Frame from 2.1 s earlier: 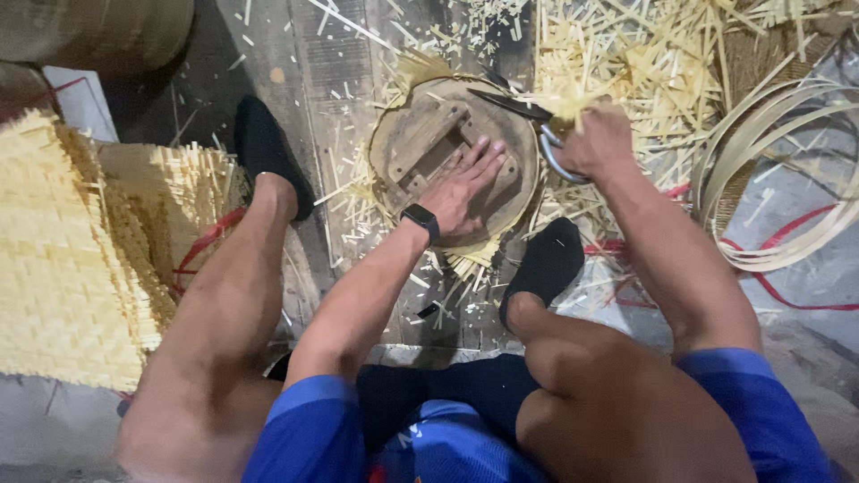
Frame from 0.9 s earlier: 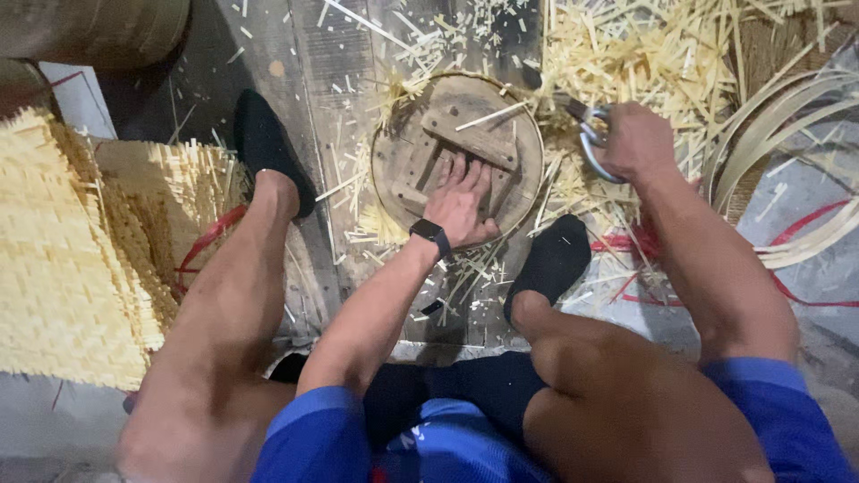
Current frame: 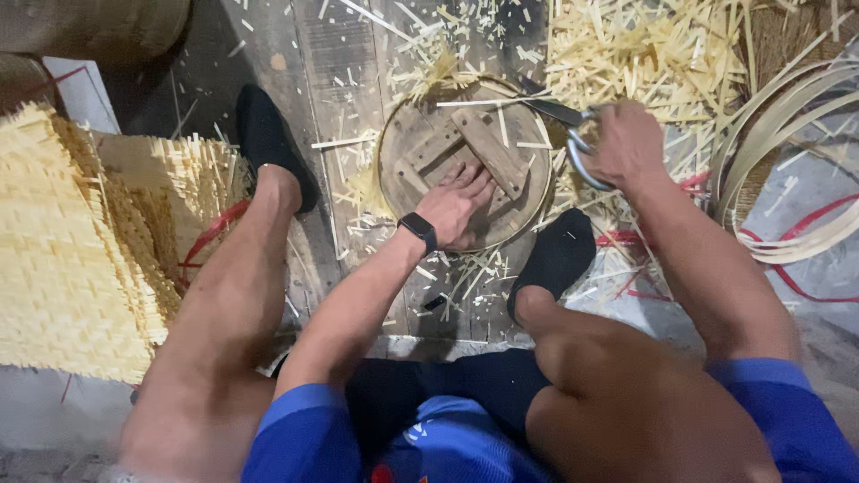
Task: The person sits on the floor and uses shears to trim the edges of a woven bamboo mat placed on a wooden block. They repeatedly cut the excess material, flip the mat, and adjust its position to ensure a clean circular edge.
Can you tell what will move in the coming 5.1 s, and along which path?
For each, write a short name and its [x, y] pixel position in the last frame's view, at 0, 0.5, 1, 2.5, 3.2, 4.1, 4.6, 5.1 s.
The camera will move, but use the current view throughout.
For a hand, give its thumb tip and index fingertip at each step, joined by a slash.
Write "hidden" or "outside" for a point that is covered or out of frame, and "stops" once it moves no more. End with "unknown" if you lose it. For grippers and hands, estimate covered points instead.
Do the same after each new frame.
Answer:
metal shears: [574, 119] [564, 105] [548, 105] [555, 117] [563, 120] [554, 116] [543, 90] [686, 61]
pile of bamboo offcuts: [642, 60] [642, 60] [642, 60] [642, 60] [642, 60] [642, 60] [646, 70] [607, 91]
left hand: [470, 240]/[493, 179] [511, 174]/[455, 118] [504, 204]/[476, 128] [510, 180]/[463, 137] [511, 188]/[465, 140] [472, 230]/[474, 168] [470, 233]/[475, 168] [482, 141]/[481, 107]
right hand: [575, 139]/[599, 116] [567, 134]/[595, 109] [559, 124]/[587, 103] [579, 129]/[594, 123] [564, 123]/[589, 105] [566, 137]/[577, 122] [562, 113]/[588, 88] [652, 82]/[692, 85]

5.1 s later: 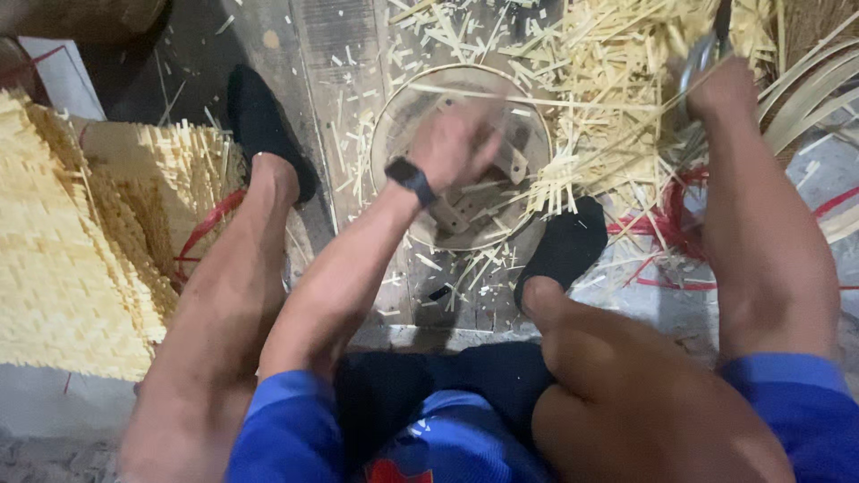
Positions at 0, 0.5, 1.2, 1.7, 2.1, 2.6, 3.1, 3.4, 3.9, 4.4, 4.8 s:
metal shears: [711, 51] [687, 70] [710, 205] outside [667, 88] stops
round wooden block: [462, 158] [471, 152] [474, 142] [499, 146] [499, 146] [499, 146] [481, 161] [465, 176] [468, 145] [469, 139] [448, 130]
round woven bamboo tray: [462, 158] [471, 152] [474, 142] [499, 146] [499, 146] [499, 146] [481, 161] [464, 177] [466, 147] [467, 140] [396, 152]
pile of bamboo offcuts: [624, 87] [624, 87] [624, 87] [720, 25] [745, 35] stops
left hand: [495, 139]/[493, 103] [479, 88]/[486, 65] [470, 85]/[481, 60] [501, 96]/[490, 45] [489, 72]/[483, 59] [487, 78]/[479, 64] [410, 125]/[400, 130] [397, 139]/[390, 140] [415, 190]/[429, 208] [448, 207]/[455, 214] [437, 197]/[410, 180]
right hand: [673, 73]/[714, 76] [637, 145]/[698, 106] [693, 230]/[711, 226] outside [604, 148]/[620, 129] [546, 158]/[554, 160] [592, 186]/[597, 174] [674, 102]/[682, 84] [564, 166]/[566, 160] [556, 164]/[571, 152] [484, 143]/[487, 103]

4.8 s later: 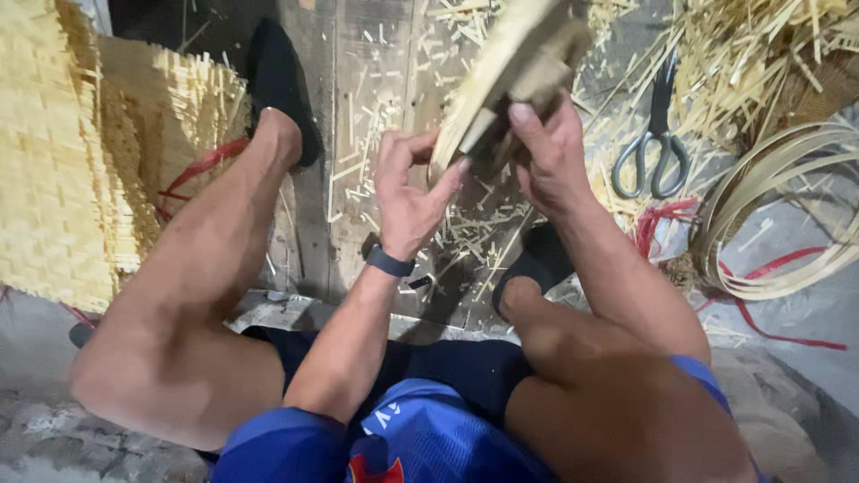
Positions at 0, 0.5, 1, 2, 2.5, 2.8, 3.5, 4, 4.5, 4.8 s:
round wooden block: [530, 74] [601, 203] [580, 135] [469, 85] [469, 85] [469, 85] [469, 85] [469, 85] hidden hidden
round woven bamboo tray: [490, 74] [465, 71] hidden hidden hidden hidden hidden hidden hidden hidden
square woven bamboo mat: hidden [12, 130] [12, 130] [40, 168] [279, 132] [474, 103] [501, 84] [561, 106] [496, 85] [497, 78]
left hand: [457, 163]/[432, 138] [407, 135]/[408, 136] outside [126, 147]/[80, 146] unknown
right hand: [520, 117]/[528, 79] [673, 207]/[644, 171] [653, 156]/[624, 114] [550, 172]/[536, 175] [592, 169]/[577, 170] [656, 123]/[587, 137] [568, 131]/[618, 99] [493, 150]/[500, 107] [486, 153]/[492, 102] [666, 132]/[703, 107]

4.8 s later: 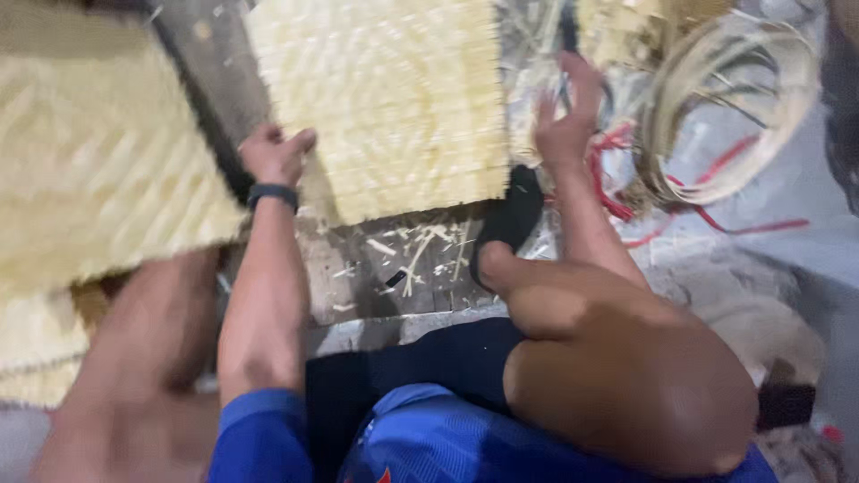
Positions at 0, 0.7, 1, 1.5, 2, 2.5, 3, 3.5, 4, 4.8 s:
square woven bamboo mat: [389, 97] [381, 88] [376, 91] [375, 87] [382, 125] stops
thin bamboo hoop: hidden [734, 119] [721, 124] [731, 125] [791, 113] [420, 121] [405, 112] [396, 92] [386, 118] [399, 123]
left hand: [309, 138]/[288, 135] [299, 135]/[271, 134] [297, 136]/[267, 134] [293, 135]/[264, 133] [308, 128]/[247, 99] [217, 78]/[265, 58] [239, 91]/[264, 129] [248, 118]/[283, 140] [289, 130]/[281, 123] [306, 140]/[295, 131]
right hand: [544, 99]/[564, 69] [671, 176]/[697, 157] [645, 188]/[663, 176] [657, 185]/[674, 178] [752, 173]/[758, 169] [547, 83]/[529, 48] outside/[547, 21] [553, 13]/[524, 43] [484, 83]/[482, 67] [500, 68]/[508, 65]

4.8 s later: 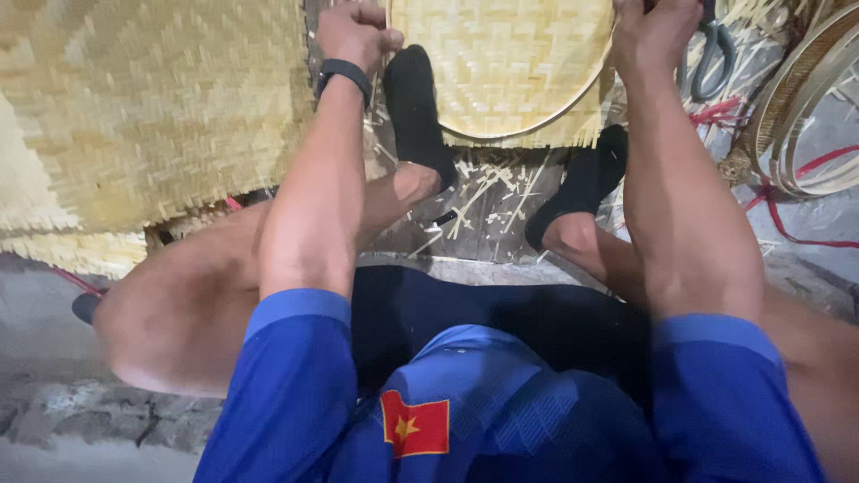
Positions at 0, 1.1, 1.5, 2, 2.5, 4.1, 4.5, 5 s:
square woven bamboo mat: [503, 54] [515, 13] outside [489, 7] [497, 17] [493, 4] [491, 21] [527, 35]
thin bamboo hoop: [499, 38] [508, 25] [496, 10] [487, 19] [500, 21] [493, 5] [490, 29] [528, 14]
left hand: [394, 36]/[385, 22] outside outside outside outside outside [383, 10]/[388, 33] outside
right hand: outside [451, 124]/[449, 82] outside outside outside [581, 19]/[586, 2] [614, 11]/[606, 18] outside

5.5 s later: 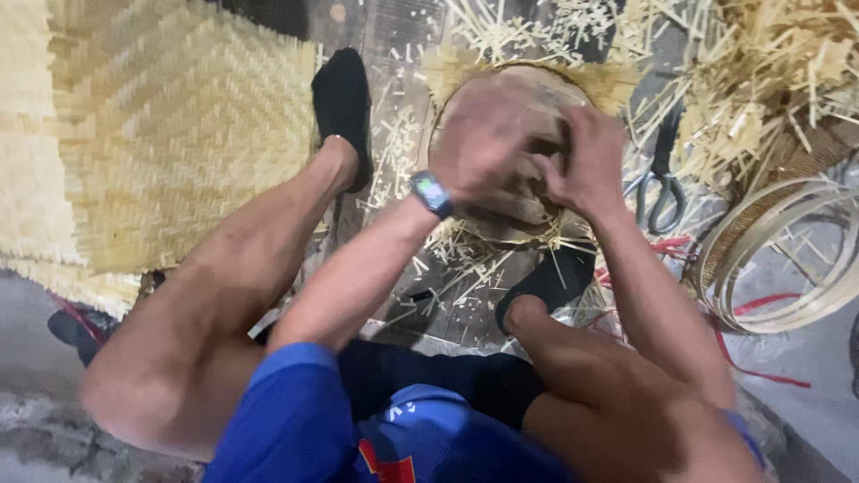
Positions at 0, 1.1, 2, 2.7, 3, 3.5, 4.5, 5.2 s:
metal shears: [660, 168] [660, 168] [654, 181] [630, 166] [640, 179] [621, 147] [609, 144] [600, 136]
round wooden block: [513, 154] [536, 157] [538, 155] [527, 160] [525, 157] [529, 160] [511, 155] [511, 160]
square woven bamboo mat: [517, 150] [536, 157] [538, 155] [527, 160] [525, 157] [529, 160] [511, 155] [511, 160]
thin bamboo hoop: [513, 154] [536, 157] [538, 155] [527, 160] [525, 157] [529, 160] [511, 155] [511, 160]
left hand: [516, 135]/[529, 120] [555, 184]/[560, 165] [550, 217]/[567, 200] [580, 190]/[544, 127] [569, 199]/[554, 131] [548, 216]/[562, 144] [555, 188]/[526, 135] [520, 224]/[529, 158]
right hand: [548, 152]/[568, 111] [567, 146]/[590, 115] [637, 218]/[675, 205] [626, 197]/[653, 184] [630, 191]/[657, 186] [617, 174]/[645, 165] [612, 171]/[635, 173] [608, 166]/[630, 160]

